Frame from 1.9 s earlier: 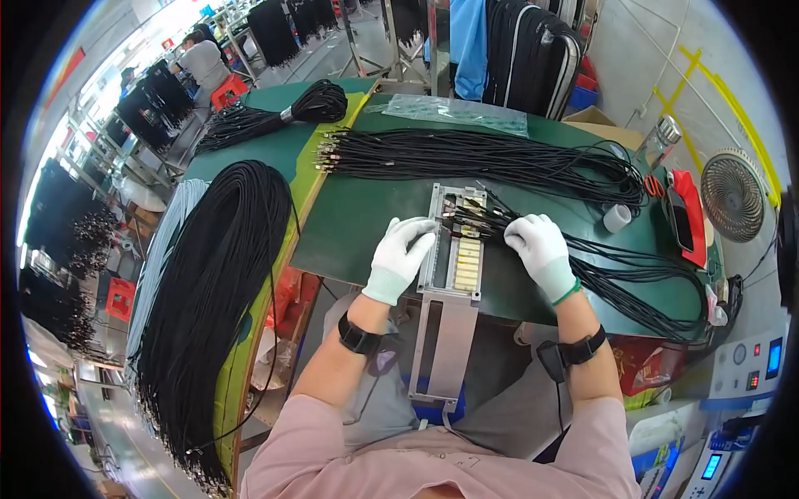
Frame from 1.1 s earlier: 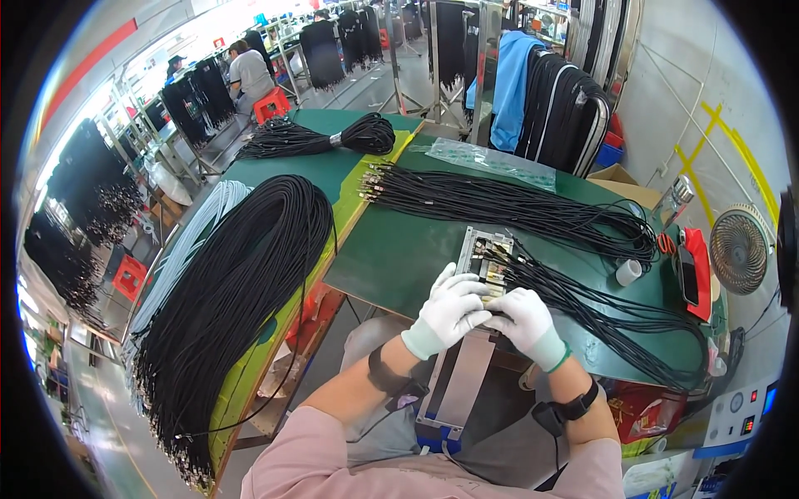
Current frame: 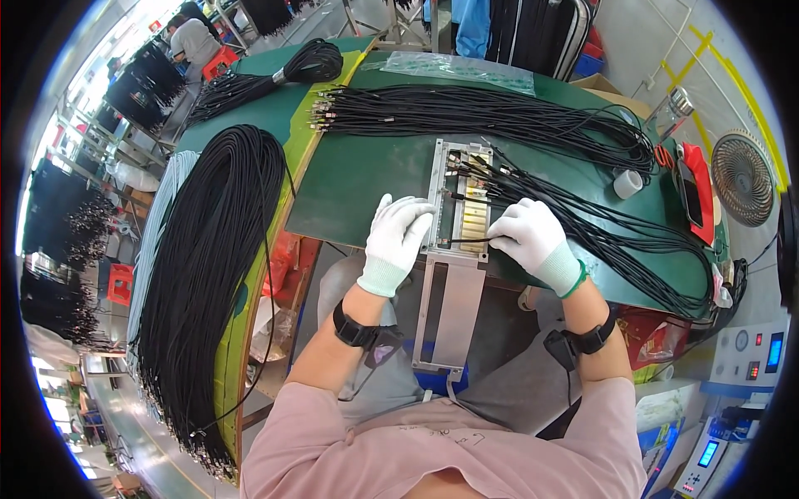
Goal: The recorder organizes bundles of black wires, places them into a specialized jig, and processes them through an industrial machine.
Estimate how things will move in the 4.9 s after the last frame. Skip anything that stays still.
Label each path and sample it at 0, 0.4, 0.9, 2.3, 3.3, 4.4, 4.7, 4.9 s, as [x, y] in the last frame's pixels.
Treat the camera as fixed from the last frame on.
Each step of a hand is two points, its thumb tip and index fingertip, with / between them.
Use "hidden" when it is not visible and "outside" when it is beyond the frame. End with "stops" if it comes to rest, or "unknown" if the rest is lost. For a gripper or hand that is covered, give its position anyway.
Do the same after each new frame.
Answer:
left hand: [430, 223]/[432, 210] [468, 262]/[474, 240] [440, 230]/[431, 229] [433, 230]/[429, 235] [466, 250]/[468, 227] [459, 232]/[449, 228] [438, 217]/[428, 218] [436, 217]/[428, 216]
right hand: [496, 244]/[497, 237] [500, 225]/[502, 219] [501, 230]/[504, 224] [489, 240]/[491, 233] [489, 237]/[495, 233] [473, 243]/[478, 231] [494, 231]/[498, 225] [491, 234]/[495, 231]

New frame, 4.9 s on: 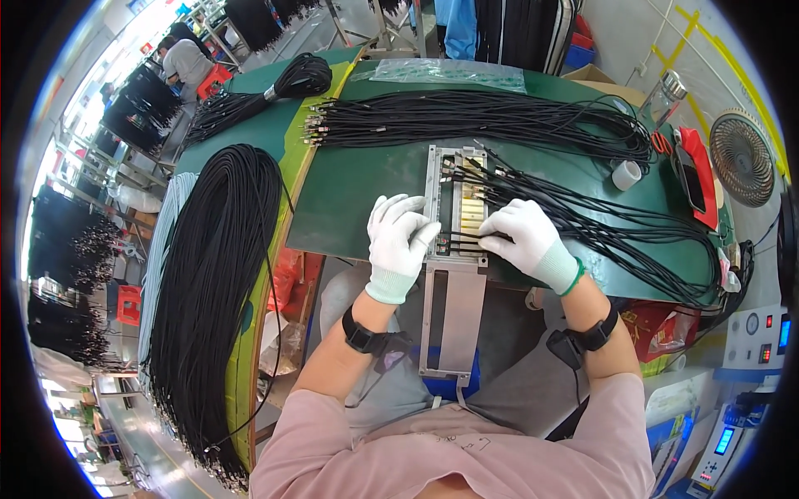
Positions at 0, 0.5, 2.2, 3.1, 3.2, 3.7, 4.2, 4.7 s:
left hand: [433, 225]/[425, 224] [424, 218]/[425, 213] [426, 216]/[427, 211] [463, 237]/[463, 221] [459, 228]/[455, 215] [453, 225]/[448, 224] [426, 208]/[426, 204] [460, 230]/[461, 213]
right hand: [490, 238]/[494, 234] [491, 232]/[498, 232] [505, 224]/[508, 221] [507, 204]/[510, 200] [508, 206]/[511, 202] [481, 235]/[483, 224] [501, 214]/[504, 213] [496, 215]/[500, 212]

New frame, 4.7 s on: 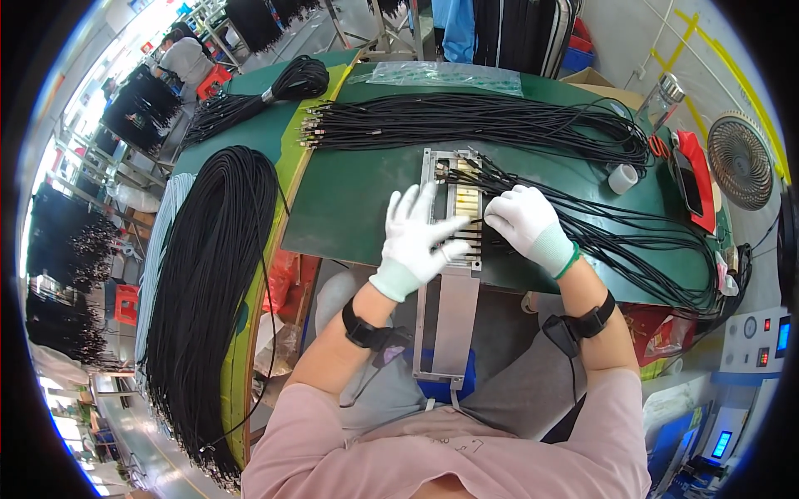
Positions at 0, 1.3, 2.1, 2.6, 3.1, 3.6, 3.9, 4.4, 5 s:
left hand: [454, 233]/[455, 216] [456, 227]/[451, 226] [423, 208]/[422, 201] [419, 208]/[422, 200] [465, 235]/[465, 217] [445, 205]/[439, 200] [456, 218]/[450, 212] [432, 207]/[425, 205] [416, 201]/[419, 196]
right hand: [490, 218]/[495, 216] [473, 234]/[477, 222] [495, 213]/[496, 207] [494, 214]/[494, 210] [501, 193]/[503, 185] [499, 202]/[502, 191] [481, 219]/[481, 208] [493, 206]/[495, 203] [497, 200]/[501, 200]

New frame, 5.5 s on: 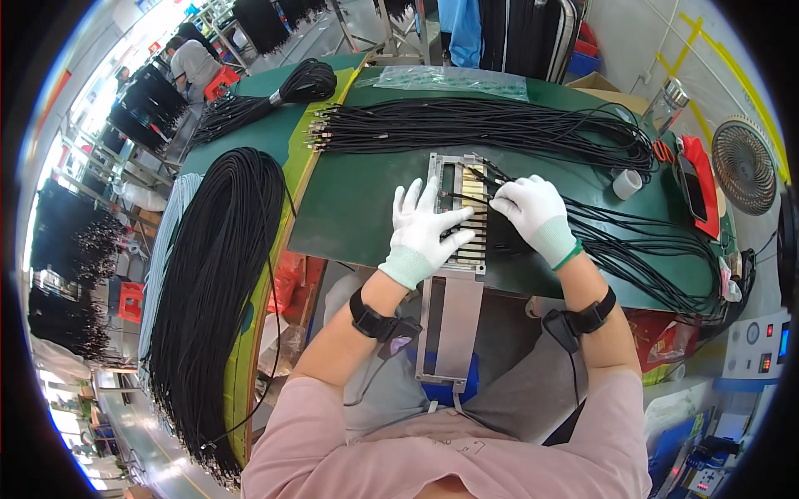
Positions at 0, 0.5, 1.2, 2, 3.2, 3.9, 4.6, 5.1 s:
small bunch of looped black cables: [604, 247] [605, 248] [605, 249] [616, 251] [622, 261] stops
left hand: [465, 232]/[466, 209] [440, 205]/[433, 203] [424, 199]/[422, 197] [466, 226]/[466, 204] [477, 212]/[472, 209] [467, 200]/[467, 212] [458, 194]/[458, 189] [492, 230]/[495, 211]
right hand: [499, 204]/[505, 202] [494, 207]/[498, 199] [496, 203]/[498, 201] [507, 193]/[510, 192] [497, 224]/[504, 216] [490, 219]/[497, 210] [519, 216]/[524, 216] [530, 186]/[540, 186]

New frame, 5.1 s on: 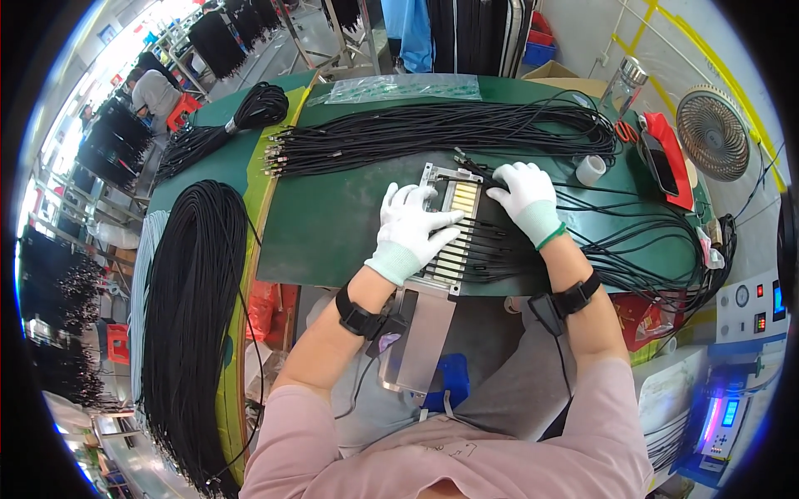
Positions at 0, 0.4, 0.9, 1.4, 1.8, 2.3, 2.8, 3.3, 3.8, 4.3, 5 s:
left hand: [455, 235]/[456, 216] [445, 222]/[443, 211] [419, 199]/[414, 199] [416, 201]/[418, 195] [453, 228]/[455, 210] [440, 231]/[441, 221] [428, 210]/[418, 213] [409, 200]/[409, 196] [450, 229]/[452, 208] [425, 204]/[417, 205] [406, 196]/[408, 193]
right hand: [489, 186]/[500, 184] [492, 196]/[497, 191] [468, 215]/[465, 202] [482, 208]/[486, 206] [480, 204]/[486, 199] [498, 189]/[505, 185] [455, 222]/[455, 211] [483, 213]/[488, 212] [481, 204]/[486, 199] [482, 202]/[487, 195] [478, 206]/[481, 202]

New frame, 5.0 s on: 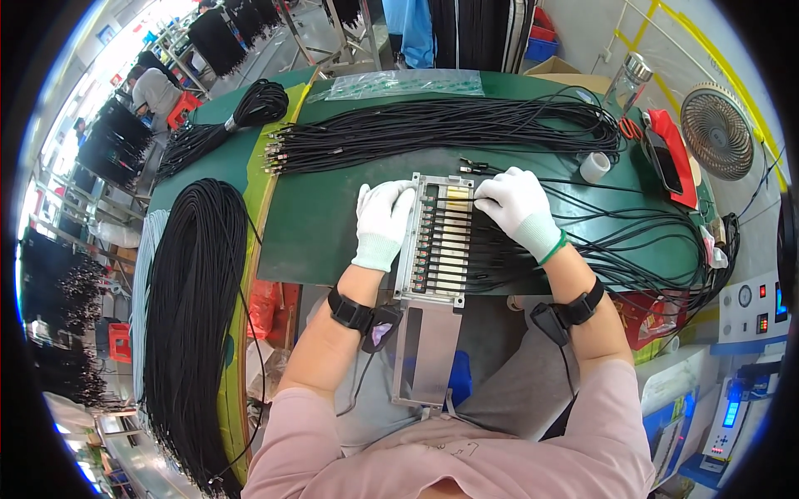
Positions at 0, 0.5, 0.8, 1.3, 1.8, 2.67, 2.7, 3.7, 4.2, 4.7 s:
small bunch of looped black cables: [598, 249] [598, 250] [600, 248] [598, 249] [598, 250] [590, 235] [601, 241] [594, 246] stops
left hand: [408, 193]/[410, 190] [454, 223]/[454, 202] [453, 221]/[453, 202] [438, 203]/[431, 200] [413, 188]/[411, 185] [457, 219]/[455, 196] [457, 214]/[453, 192] [417, 185]/[412, 187] [410, 188]/[409, 186] [407, 193]/[407, 185]
right hand: [481, 203]/[484, 199] [480, 198]/[484, 193] [503, 177]/[508, 174] [459, 212]/[461, 204] [482, 194]/[488, 194] [495, 176]/[502, 174] [495, 177]/[501, 175] [480, 187]/[484, 185] [483, 184]/[486, 187] [478, 199]/[467, 191]

